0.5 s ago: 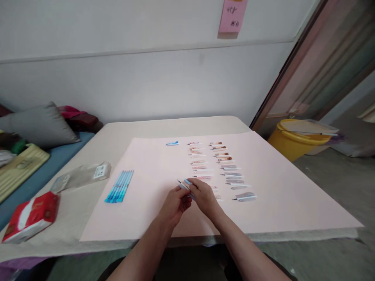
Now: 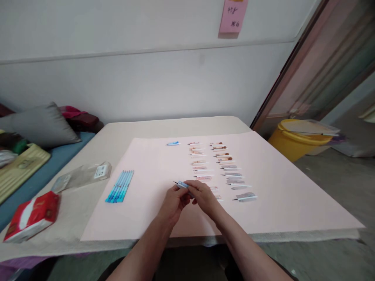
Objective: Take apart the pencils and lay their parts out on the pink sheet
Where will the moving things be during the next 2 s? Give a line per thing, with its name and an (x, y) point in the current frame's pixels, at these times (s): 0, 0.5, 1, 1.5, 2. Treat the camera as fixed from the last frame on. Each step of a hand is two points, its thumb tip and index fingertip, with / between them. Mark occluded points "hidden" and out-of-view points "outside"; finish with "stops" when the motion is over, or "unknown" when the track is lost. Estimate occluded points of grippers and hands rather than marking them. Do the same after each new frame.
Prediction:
blue and white pencil with cap: (182, 185) (186, 187) (183, 182) (172, 162) (174, 147)
left hand: (189, 189)/(190, 186) (183, 183)/(183, 183) (174, 177)/(174, 179) (167, 161)/(164, 162) (167, 142)/(168, 144)
right hand: (190, 188)/(182, 186) (191, 189)/(182, 183) (196, 176)/(192, 175) (197, 177)/(193, 177) (198, 179)/(194, 178)

